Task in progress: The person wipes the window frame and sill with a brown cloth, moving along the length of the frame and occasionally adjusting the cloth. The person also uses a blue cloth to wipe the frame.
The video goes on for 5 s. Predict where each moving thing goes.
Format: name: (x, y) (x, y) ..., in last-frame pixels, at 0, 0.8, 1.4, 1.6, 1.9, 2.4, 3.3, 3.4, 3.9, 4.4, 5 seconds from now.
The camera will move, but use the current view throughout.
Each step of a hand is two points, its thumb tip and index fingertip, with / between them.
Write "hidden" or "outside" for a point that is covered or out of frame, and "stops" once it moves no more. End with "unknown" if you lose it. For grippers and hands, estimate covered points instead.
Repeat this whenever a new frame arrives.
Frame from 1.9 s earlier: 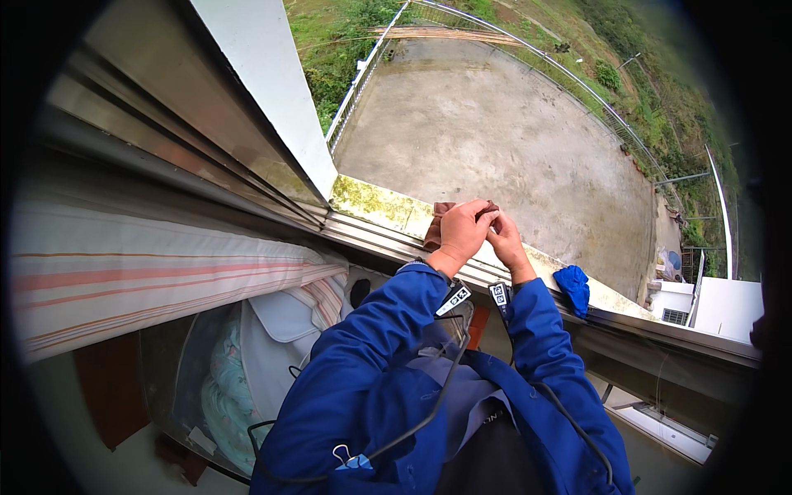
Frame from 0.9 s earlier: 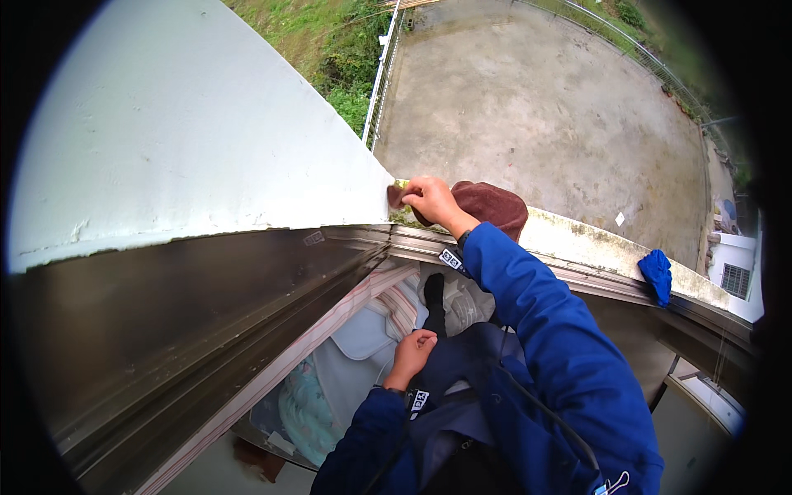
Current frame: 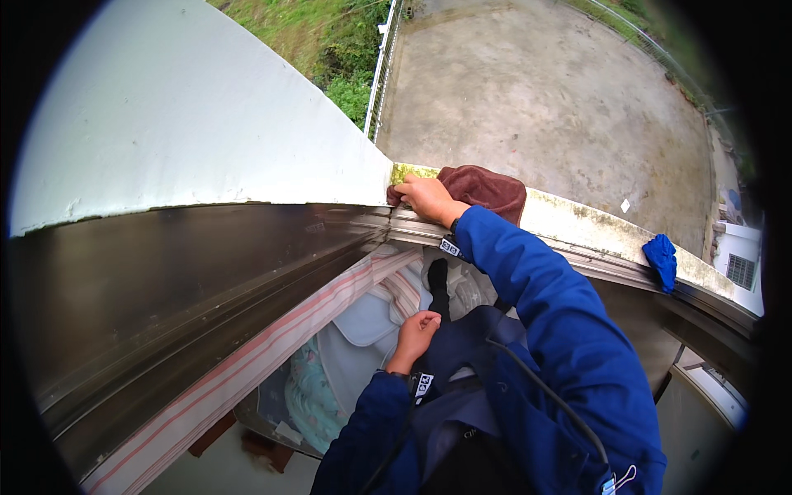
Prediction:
brown cloth: (479, 191) (502, 194) (500, 194) (500, 194) (497, 195) (496, 196) (492, 195) (491, 195) (500, 194) (516, 199) (538, 205)
right hand: (406, 201)/(400, 196) (428, 210)/(426, 206) (426, 198)/(418, 198) (419, 198)/(414, 198) (410, 206)/(409, 205) (412, 214)/(408, 212) (410, 219)/(399, 213) (410, 219)/(399, 213) (427, 221)/(414, 213) (515, 239)/(498, 226) (561, 249)/(545, 239)

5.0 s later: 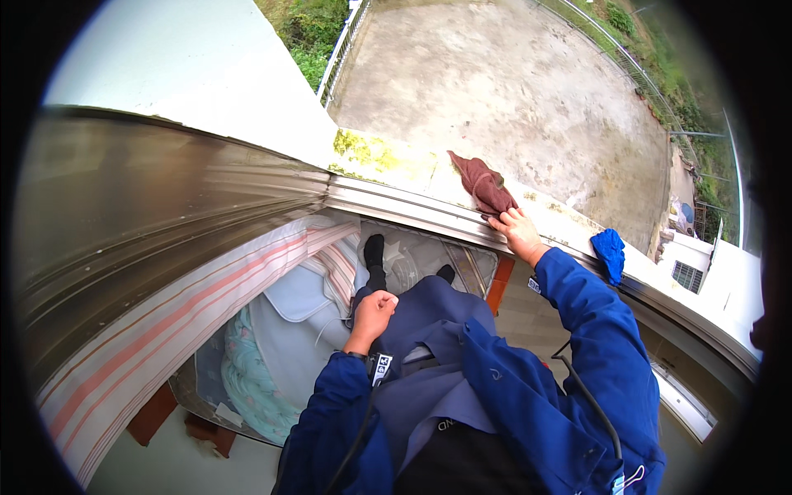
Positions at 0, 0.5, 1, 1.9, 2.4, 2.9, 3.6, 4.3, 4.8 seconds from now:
brown cloth: (485, 186) (520, 198) (531, 200) (591, 186) (587, 194) (593, 205) (576, 199) (496, 202) (452, 191)
left hand: (396, 300)/(394, 302) (406, 293)/(403, 294) (421, 283)/(418, 284) (501, 201)/(499, 167) (509, 206)/(501, 196) (516, 211)/(517, 175) (499, 201)/(496, 194) (408, 221)/(402, 206) (378, 295)/(373, 287)
right hand: (506, 232)/(490, 220) (550, 231)/(545, 230) (580, 188)/(572, 175) (656, 187)/(648, 164) (657, 194)/(652, 169) (650, 209)/(646, 179) (650, 210)/(647, 192) (411, 204)/(405, 198) (339, 191)/(338, 189)

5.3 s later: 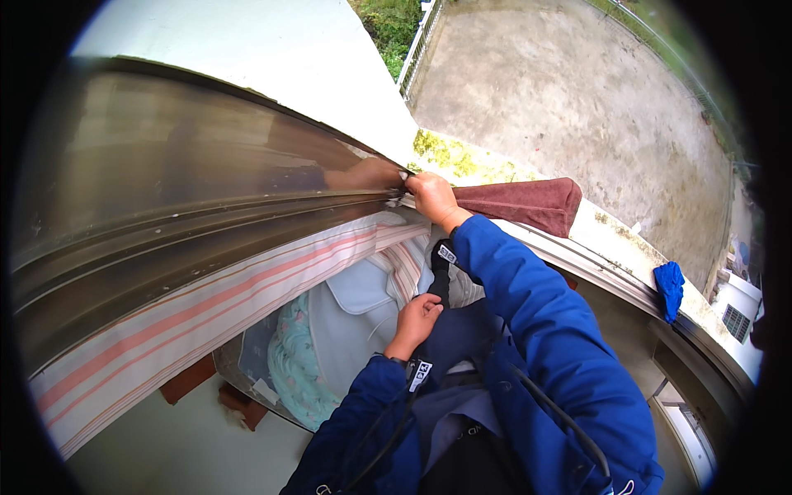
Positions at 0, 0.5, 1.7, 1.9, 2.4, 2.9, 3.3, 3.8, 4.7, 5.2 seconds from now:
brown cloth: (520, 203) (523, 203) (528, 202) (527, 203) (531, 203) (544, 204) (572, 213) (573, 211) (591, 217) (612, 221)
left hand: (441, 308)/(438, 300) (442, 308)/(440, 302) (446, 308)/(445, 304) (445, 305)/(442, 302) (444, 304)/(442, 300) (460, 301)/(457, 297) (475, 303)/(471, 299) (478, 306)/(475, 303) (486, 309)/(484, 306) (512, 289)/(508, 284)
right hand: (415, 191)/(409, 188) (420, 200)/(409, 187) (429, 204)/(418, 195) (430, 203)/(416, 193) (438, 202)/(423, 194) (490, 223)/(476, 214) (551, 250)/(538, 241) (550, 248)/(541, 240) (606, 272)/(603, 270) (664, 230)/(665, 217)

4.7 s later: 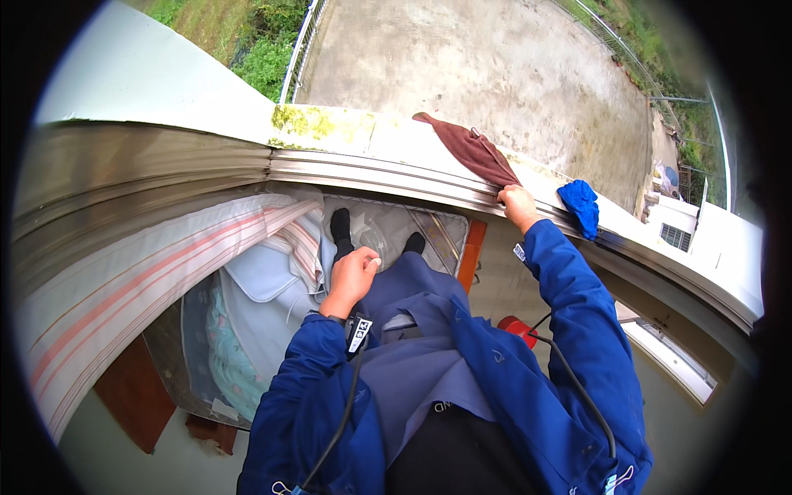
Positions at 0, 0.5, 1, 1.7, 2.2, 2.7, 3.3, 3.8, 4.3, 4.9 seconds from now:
brown cloth: (475, 152) (490, 147) (500, 104) (507, 68) (432, 67) (428, 142) (441, 160) (474, 176) (479, 176) (484, 176)
left hand: (377, 261)/(374, 259) (392, 233)/(388, 230) (408, 142)/(403, 138) (424, 93)/(427, 95) (428, 9)/(424, 2) (428, 137)/(425, 138) (480, 210)/(483, 198) (517, 212)/(521, 207) (525, 211)/(524, 208) (525, 212)/(526, 210)
right hand: (504, 202)/(500, 200) (553, 144)/(551, 132) (589, 84)/(584, 61) (638, 72)/(642, 60) (517, 96)/(517, 89) (415, 160)/(434, 155) (487, 213)/(484, 213) (531, 219)/(535, 220) stops

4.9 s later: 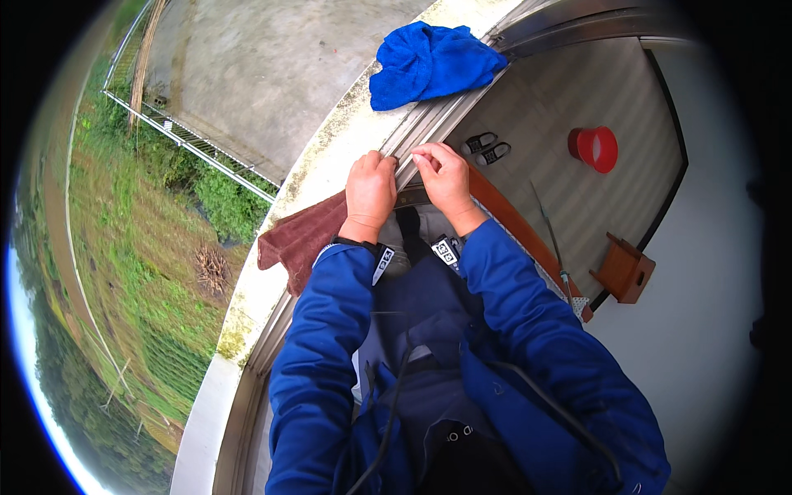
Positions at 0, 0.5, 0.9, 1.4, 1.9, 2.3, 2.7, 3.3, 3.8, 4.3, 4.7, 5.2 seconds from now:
brown cloth: (307, 235) (302, 232) (308, 226) (295, 232) (307, 215) (314, 206) (297, 225) (299, 225) (306, 225) (287, 252) (281, 253) (280, 261)
left hand: (394, 165)/(393, 161) (391, 168)/(393, 160) (398, 155)/(402, 150) (368, 201)/(371, 186) (391, 160)/(394, 161) (396, 152)/(407, 145) (346, 222)/(357, 210) (352, 216)/(360, 207) (365, 208)/(370, 189) (324, 258)/(331, 236) (314, 262)/(322, 250) (278, 282)/(281, 277)
right hand: (416, 156)/(416, 154) (419, 164)/(418, 160) (426, 176)/(425, 172) (428, 187)/(427, 184) (437, 194)/(438, 191) (443, 199)/(444, 196) (432, 200)/(432, 197) (427, 219)/(427, 215) (424, 219)/(423, 216) (414, 239)/(414, 235) (412, 245)/(412, 240) (400, 247)/(398, 242)

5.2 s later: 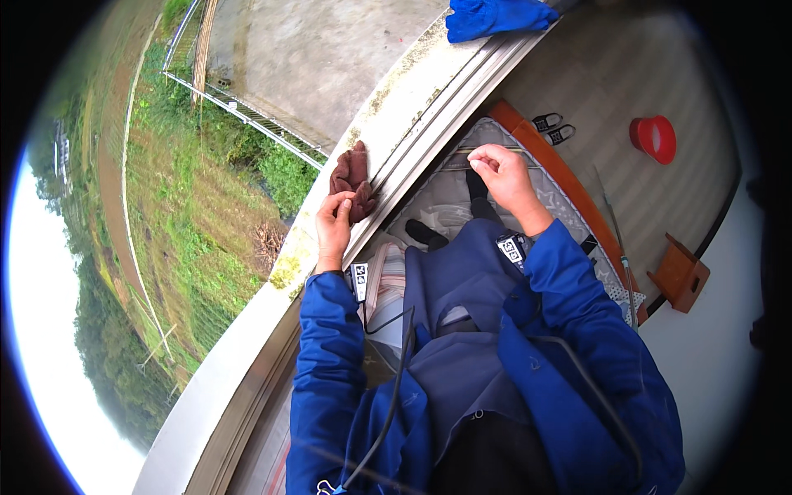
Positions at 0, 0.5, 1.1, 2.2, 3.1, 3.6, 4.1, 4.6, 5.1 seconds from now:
brown cloth: (353, 181) (338, 190) (338, 189) (370, 171) (350, 192) (382, 151) (382, 161) (404, 153) (417, 150)
left hand: (347, 202)/(351, 196) (323, 215)/(327, 211) (365, 220)/(367, 212) (362, 145)/(356, 143) (400, 158)/(400, 161) (360, 121)/(352, 120) (420, 136)/(417, 130) (376, 161)/(372, 149) (404, 143)/(400, 139)
right hand: (474, 163)/(473, 158) (462, 168)/(461, 164) (460, 172)/(459, 170) (475, 173)/(475, 170) (480, 173)/(478, 170) (489, 171)/(488, 167) (461, 163)/(464, 160) (450, 158)/(452, 158) (452, 162)/(449, 156)

